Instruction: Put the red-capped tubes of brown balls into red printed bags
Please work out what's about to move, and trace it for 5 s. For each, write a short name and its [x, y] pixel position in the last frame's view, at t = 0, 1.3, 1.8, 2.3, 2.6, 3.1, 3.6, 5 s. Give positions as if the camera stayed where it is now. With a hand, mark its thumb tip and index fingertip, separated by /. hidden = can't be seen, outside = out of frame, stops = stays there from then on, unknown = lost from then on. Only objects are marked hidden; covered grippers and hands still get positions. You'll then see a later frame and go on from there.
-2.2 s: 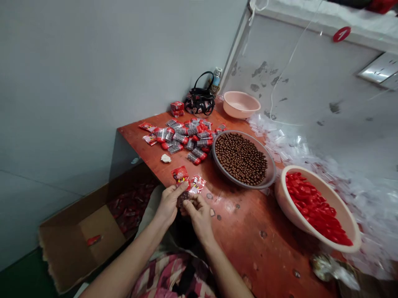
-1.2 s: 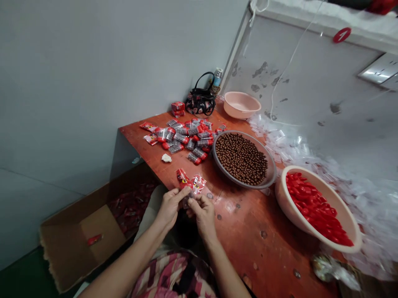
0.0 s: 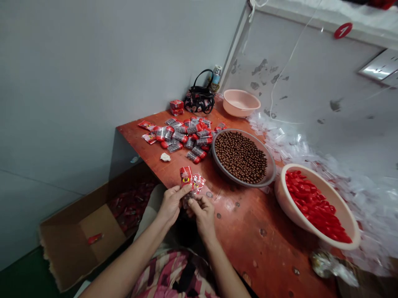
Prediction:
red printed bag: [187, 180] [188, 184] [182, 187] [148, 181] hidden hidden hidden hidden
red-capped tube of brown balls: [188, 195] [190, 197] [184, 193] [151, 183] hidden hidden hidden hidden
red printed bag: hidden hidden hidden hidden [195, 185] [198, 184] [189, 184] [169, 185]
left hand: [190, 188]/[191, 192] [190, 190]/[192, 196] [184, 193]/[187, 194] [149, 185]/[161, 184] [167, 188]/[167, 180] [196, 186]/[200, 179] [186, 185]/[188, 186] [169, 186]/[171, 187]
right hand: [192, 200]/[191, 200] [193, 200]/[194, 199] [190, 200]/[192, 197] [185, 195]/[184, 197] [205, 192]/[202, 197] [210, 189]/[207, 189] [193, 182]/[193, 173] [186, 158]/[196, 158]

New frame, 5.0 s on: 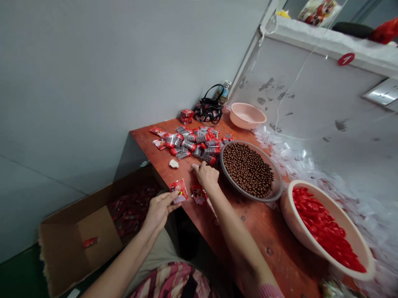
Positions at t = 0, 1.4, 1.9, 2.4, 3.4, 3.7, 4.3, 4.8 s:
red printed bag: [178, 191] [173, 183] [188, 185] [191, 186] [156, 185] [170, 191] [155, 184] hidden
red-capped tube of brown balls: hidden [187, 198] [196, 201] [198, 200] [159, 188] [173, 195] hidden hidden
left hand: [178, 193]/[179, 194] [172, 185]/[173, 184] [190, 189]/[188, 190] [194, 193]/[196, 196] [163, 192]/[167, 191] [175, 198]/[177, 195] [162, 187]/[171, 187] [201, 195]/[205, 188]
right hand: [195, 166]/[203, 167] [186, 206]/[186, 198] [193, 206]/[195, 197] [195, 207]/[202, 196] [189, 199]/[193, 194] [182, 200]/[186, 193] [204, 194]/[204, 191] [212, 194]/[212, 192]

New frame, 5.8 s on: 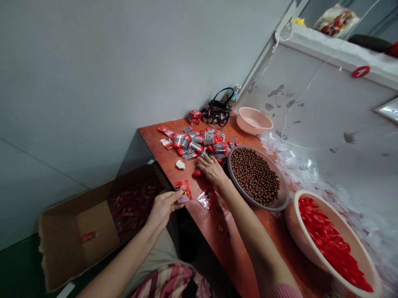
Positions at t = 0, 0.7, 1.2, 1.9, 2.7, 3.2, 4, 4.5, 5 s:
red printed bag: [183, 191] [192, 186] [198, 189] [201, 189] [195, 194] [184, 192] hidden hidden hidden
red-capped tube of brown balls: [200, 172] [199, 203] [202, 205] [202, 204] [195, 203] [186, 198] hidden hidden hidden
red printed bag: hidden hidden hidden hidden hidden [210, 196] [211, 196] [205, 196] [188, 191]
left hand: [182, 192]/[183, 195] [192, 188]/[191, 191] [201, 195]/[201, 197] [204, 198]/[203, 206] [197, 200]/[196, 206] [180, 199]/[184, 201] [207, 198]/[212, 192] [201, 194]/[203, 197] [185, 191]/[185, 192]
right hand: [203, 169]/[196, 165] [200, 212]/[196, 211] [201, 210]/[199, 210] [203, 207]/[199, 214] [200, 212]/[196, 209] [194, 207]/[196, 209] [219, 200]/[220, 196] [210, 190]/[214, 185] [212, 168]/[208, 159]

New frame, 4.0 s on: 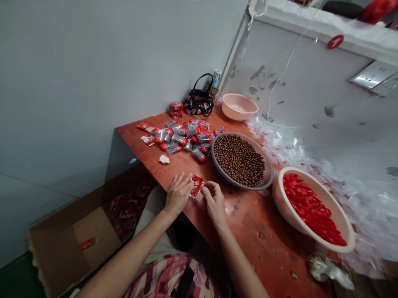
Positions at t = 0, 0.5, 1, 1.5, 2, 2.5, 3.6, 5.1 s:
red printed bag: [196, 185] [188, 186] [170, 184] [164, 187] [161, 183] [164, 191] [194, 187] hidden
red-capped tube of brown balls: hidden hidden hidden hidden [190, 178] [182, 203] [203, 204] hidden
left hand: [193, 188]/[198, 182] [183, 185]/[187, 187] [167, 185]/[169, 185] [164, 189]/[164, 186] [160, 181]/[160, 180] [165, 189]/[165, 188] [199, 193]/[201, 196] [166, 180]/[166, 175]
right hand: [204, 188]/[205, 184] [193, 180]/[198, 174] [196, 159]/[191, 150] [197, 158]/[197, 158] [197, 179]/[198, 173] [189, 211]/[191, 202] [203, 208]/[206, 204] [248, 168]/[241, 170]

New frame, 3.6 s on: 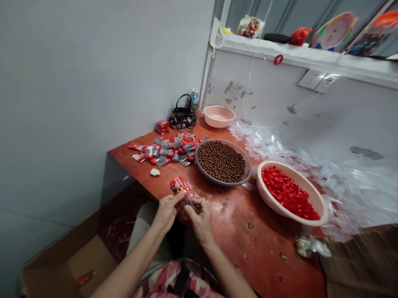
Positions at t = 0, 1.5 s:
left hand: [184, 194]/[187, 197] [156, 189]/[157, 185]
right hand: [189, 206]/[192, 203] [228, 168]/[223, 170]

